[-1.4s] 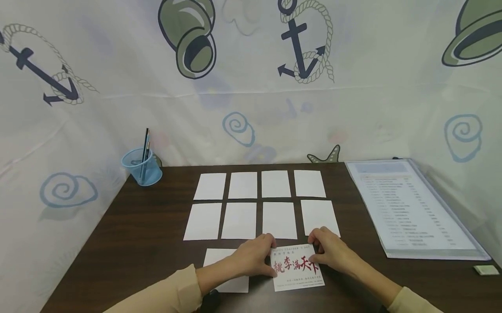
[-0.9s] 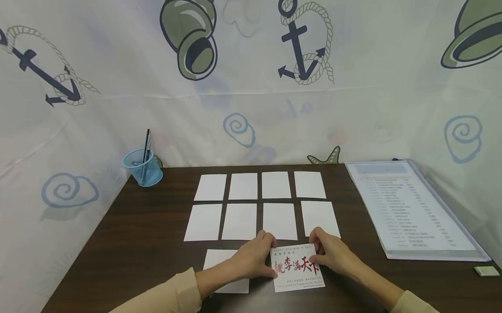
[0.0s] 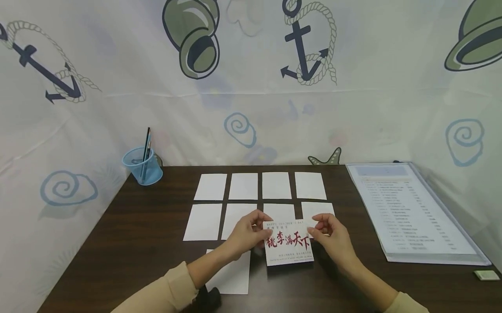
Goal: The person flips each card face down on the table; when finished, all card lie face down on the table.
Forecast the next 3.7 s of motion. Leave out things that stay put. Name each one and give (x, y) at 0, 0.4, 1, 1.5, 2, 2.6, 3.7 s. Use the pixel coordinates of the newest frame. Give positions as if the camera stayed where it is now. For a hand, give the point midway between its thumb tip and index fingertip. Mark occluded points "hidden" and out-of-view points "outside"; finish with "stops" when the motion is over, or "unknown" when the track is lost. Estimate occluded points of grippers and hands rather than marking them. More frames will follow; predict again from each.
white card with red Chinese calligraphy on one side: (288, 242) (284, 218) (273, 217) (277, 216) (281, 219) (285, 240) (289, 269)
left hand: (266, 227) (264, 214) (267, 210) (249, 207) (253, 211) (258, 232) (261, 259)
right hand: (302, 226) (271, 234) (276, 227) (291, 216) (296, 215) (299, 233) (301, 259)

